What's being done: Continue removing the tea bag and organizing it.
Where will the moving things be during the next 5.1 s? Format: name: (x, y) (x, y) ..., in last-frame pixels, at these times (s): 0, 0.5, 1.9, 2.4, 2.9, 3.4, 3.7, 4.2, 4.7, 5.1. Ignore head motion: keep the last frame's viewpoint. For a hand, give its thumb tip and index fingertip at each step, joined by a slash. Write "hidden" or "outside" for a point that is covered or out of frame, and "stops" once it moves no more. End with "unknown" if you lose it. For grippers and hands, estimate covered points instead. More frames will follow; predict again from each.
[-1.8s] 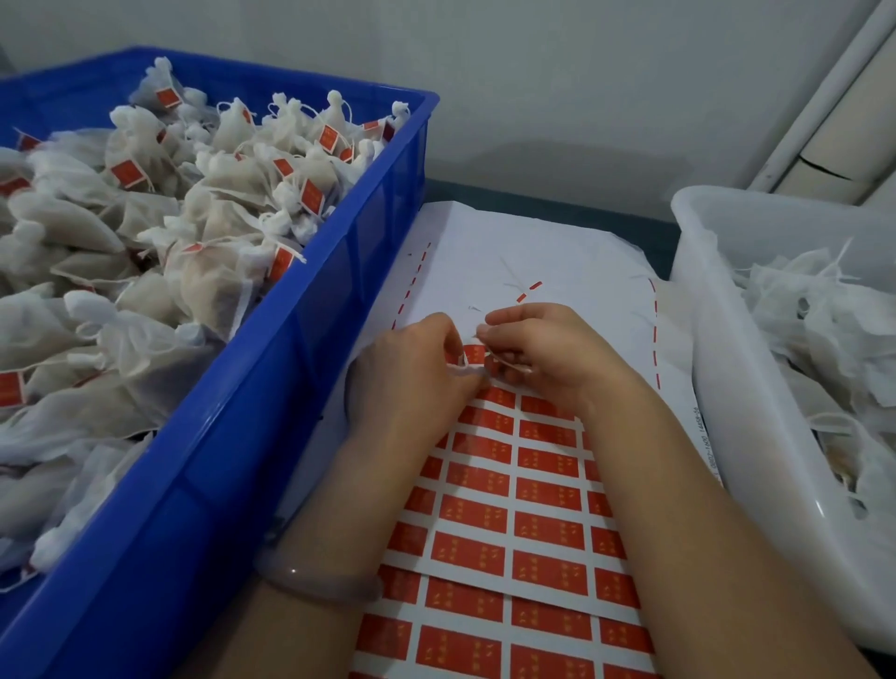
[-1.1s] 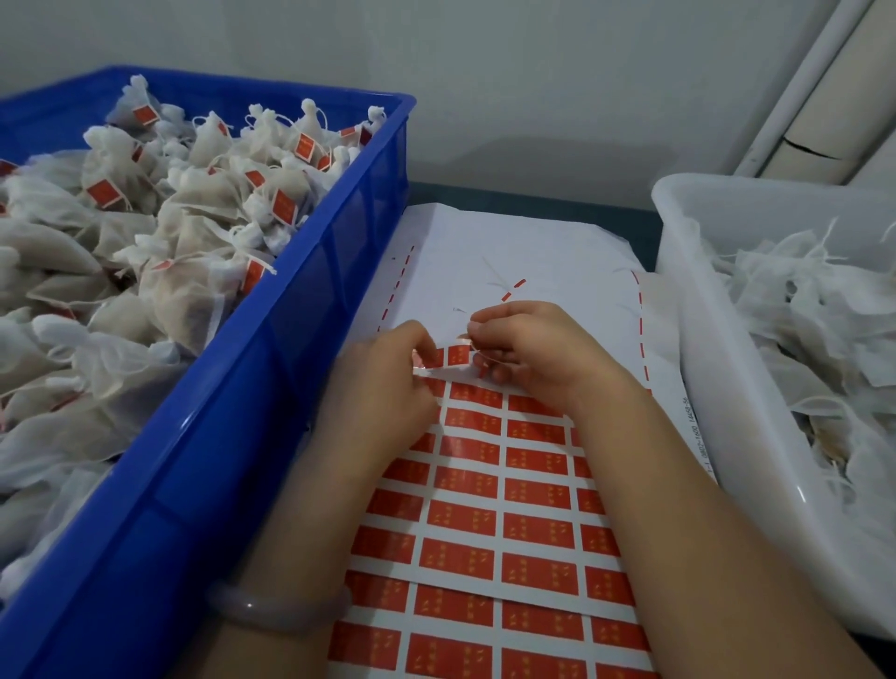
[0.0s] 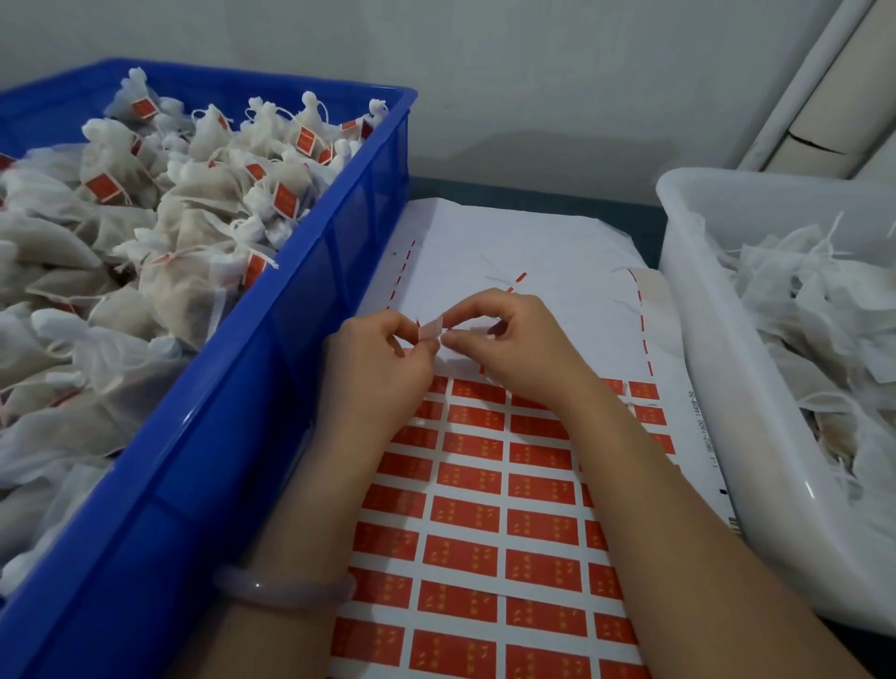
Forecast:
red sticker label: (428, 332) (419, 315) (424, 315) (424, 313) (422, 316) (438, 319) (450, 330) (519, 304) (561, 322) (552, 349)
white drawstring tea bag: hidden hidden hidden hidden hidden hidden hidden (388, 410) (451, 423) (465, 427)
left hand: (436, 323)/(428, 330) (425, 300)/(423, 324) (426, 301)/(422, 322) (425, 301)/(421, 320) (421, 302)/(419, 318) (396, 280)/(431, 319) (399, 292)/(418, 314) (379, 303)/(411, 304) (467, 350)/(474, 316) (501, 345)/(496, 331)
right hand: (437, 323)/(432, 318) (501, 289)/(508, 277) (495, 309)/(500, 304) (509, 311)/(502, 311) (516, 307)/(519, 303) (413, 334)/(434, 308) (448, 331)/(455, 305) (507, 295)/(507, 295) (567, 306)/(567, 305) (561, 341)/(547, 348)

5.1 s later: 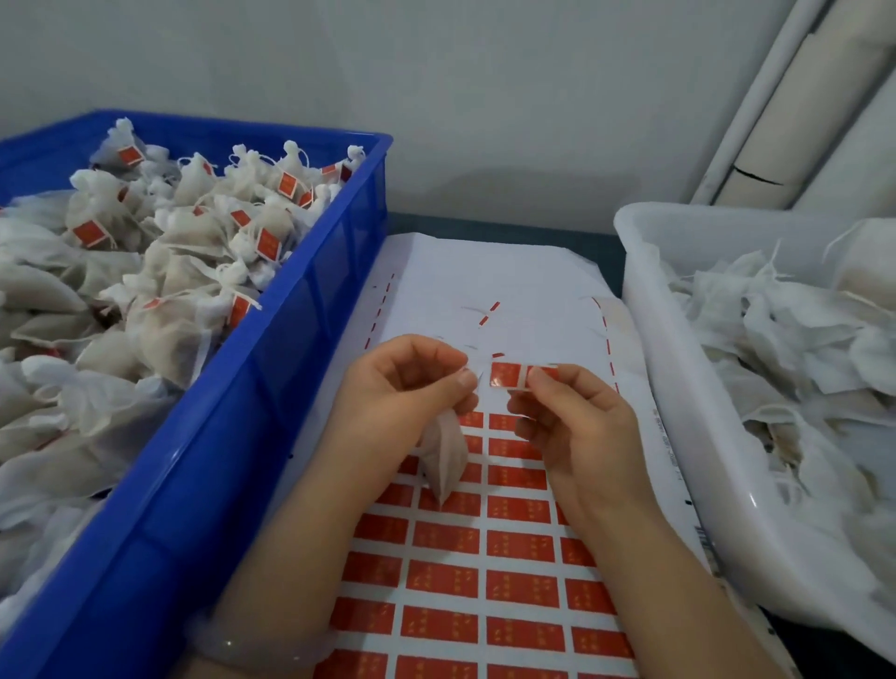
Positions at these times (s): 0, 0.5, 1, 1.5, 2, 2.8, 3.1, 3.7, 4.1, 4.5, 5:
red sticker label: (521, 375) (448, 480) (523, 378) (504, 391) (509, 393) (503, 373) stops
white drawstring tea bag: (442, 452) (441, 453) (460, 476) (473, 483) (473, 485) (472, 473) stops
left hand: (474, 373)/(468, 360) (458, 344)/(433, 343) (481, 373)/(494, 341) (511, 410)/(525, 349) (514, 415)/(528, 350) (496, 372)/(480, 364) (498, 381)/(501, 350) stops
right hand: (529, 367)/(516, 375) (437, 461)/(439, 470) (520, 373)/(513, 384) (504, 392)/(487, 393) (497, 387)/(495, 392) (519, 383)/(490, 370) (515, 385)/(499, 349) (513, 370)/(511, 368) (512, 367)/(514, 371) (510, 368)/(512, 371) (509, 370)/(529, 357)

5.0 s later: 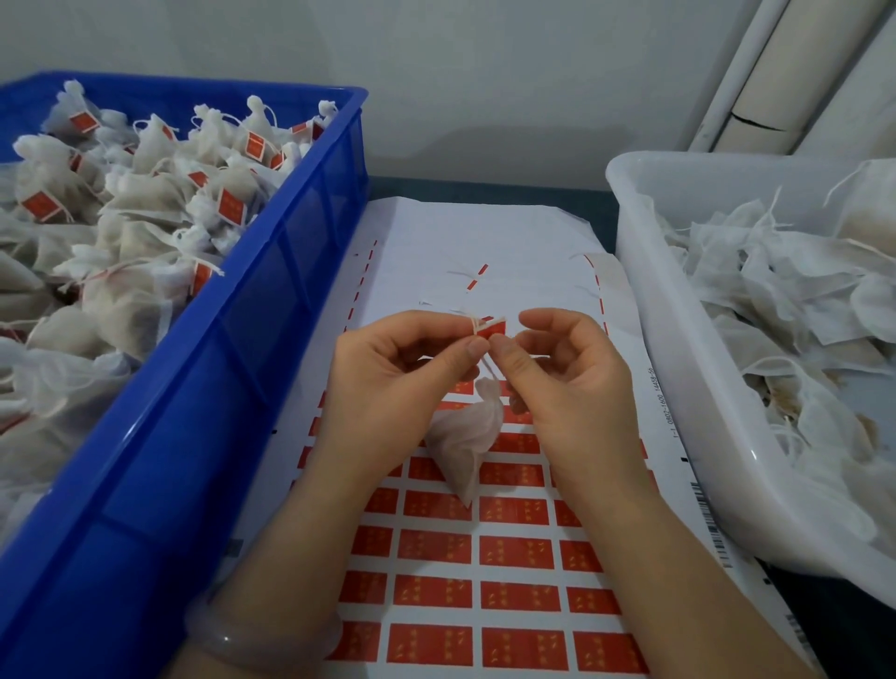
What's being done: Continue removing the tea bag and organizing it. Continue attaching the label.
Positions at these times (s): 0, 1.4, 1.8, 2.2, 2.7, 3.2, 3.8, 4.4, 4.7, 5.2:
red sticker label: (490, 329) (429, 348) (339, 312) (256, 279) (162, 241) stops
white drawstring tea bag: (465, 438) (455, 398) (232, 214) (201, 233) (209, 232) stops
white drawstring tea bag: hidden hidden hidden hidden hidden (780, 366) (460, 356) (455, 374) (439, 393) (435, 388)
left hand: (480, 341)/(482, 315) (359, 284)/(395, 279) unknown
right hand: (495, 330)/(515, 315) (439, 370)/(449, 354) (210, 204)/(230, 241) (192, 223)/(236, 271) (751, 315)/(739, 306) (826, 369)/(816, 365) (491, 266)/(488, 273) (517, 316)/(500, 333) (505, 328)/(481, 342) (539, 312)/(517, 329)

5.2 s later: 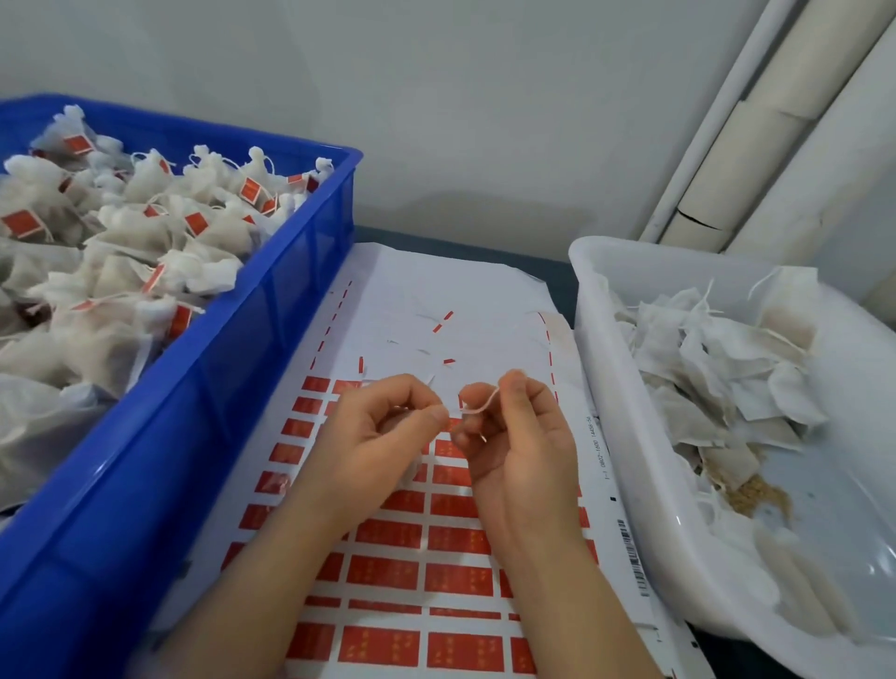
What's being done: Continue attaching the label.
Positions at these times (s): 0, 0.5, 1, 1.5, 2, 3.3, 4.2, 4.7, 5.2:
white drawstring tea bag: (402, 437) (409, 434) (434, 428) (455, 445) (434, 443) (429, 456) (416, 475) (419, 478) (424, 472)
left hand: (440, 401)/(449, 428) (447, 395)/(452, 402) (450, 434)/(463, 413) (432, 406)/(416, 406) (418, 404)/(439, 384) (426, 397)/(439, 414) (425, 399)/(432, 399) (433, 411)/(428, 400) (428, 399)/(410, 387)
right hand: (502, 375)/(482, 388) (527, 366)/(504, 384) (457, 392)/(454, 395) (454, 400)/(449, 407) (445, 401)/(440, 399) (434, 394)/(408, 403) (429, 414)/(423, 429) (464, 387)/(448, 402) (424, 409)/(431, 404)

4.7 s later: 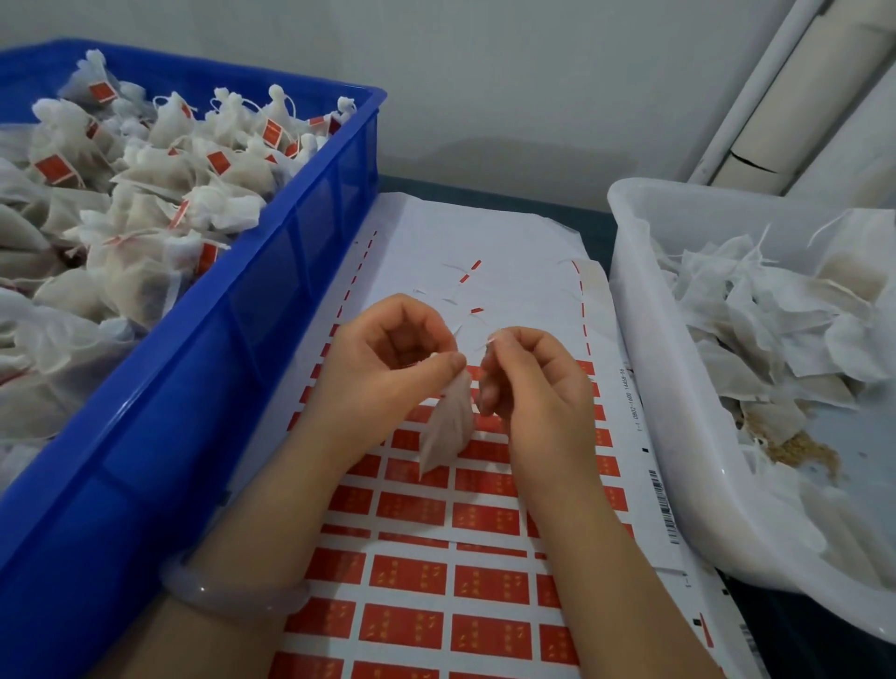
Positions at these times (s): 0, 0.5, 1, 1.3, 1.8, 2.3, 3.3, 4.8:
white drawstring tea bag: (447, 421) (452, 414) (460, 431) (458, 435) (452, 432) (447, 408) (444, 415) (471, 432)
left hand: (461, 356)/(456, 343) (456, 340)/(438, 330) (480, 367)/(456, 343) (480, 360)/(487, 346) (465, 365)/(473, 365) (452, 342)/(464, 349) (466, 356)/(477, 347) (503, 410)/(490, 364)
right hand: (493, 331)/(477, 346) (452, 350)/(459, 345) (484, 346)/(472, 362) (482, 343)/(468, 356) (475, 347)/(475, 349) (459, 348)/(466, 356) (464, 355)/(465, 360) (495, 337)/(491, 355)

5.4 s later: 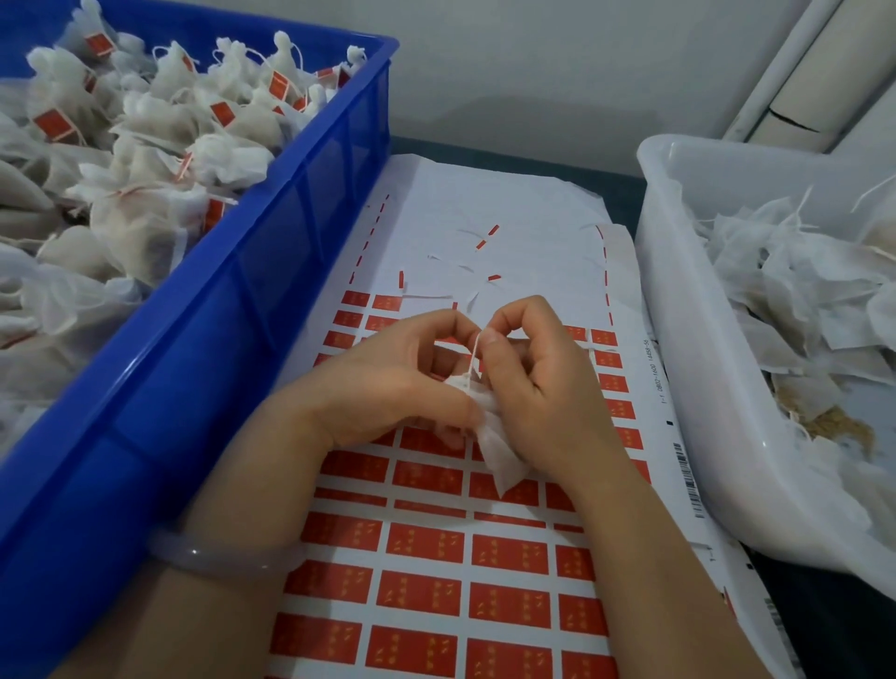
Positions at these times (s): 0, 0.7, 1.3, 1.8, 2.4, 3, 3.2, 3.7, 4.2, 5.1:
white drawstring tea bag: (490, 431) (503, 415) (476, 400) (469, 394) (459, 395) (405, 375) (406, 378) (401, 381) stops
left hand: (488, 425)/(502, 356) (509, 373)/(511, 365) (487, 339)/(485, 358) (512, 348)/(506, 330) (484, 319)/(488, 335) (397, 273)/(405, 279) (395, 277)/(404, 287) (403, 282)/(407, 294) (404, 284)/(410, 297) (407, 284)/(411, 300)
right hand: (476, 326)/(478, 340) (501, 310)/(505, 328) (540, 313)/(524, 320) (562, 294)/(575, 308) (571, 294)/(566, 299) (582, 307)/(567, 282) (571, 313)/(557, 299) (578, 317)/(563, 319) (578, 317)/(566, 322) (579, 313)/(561, 314)

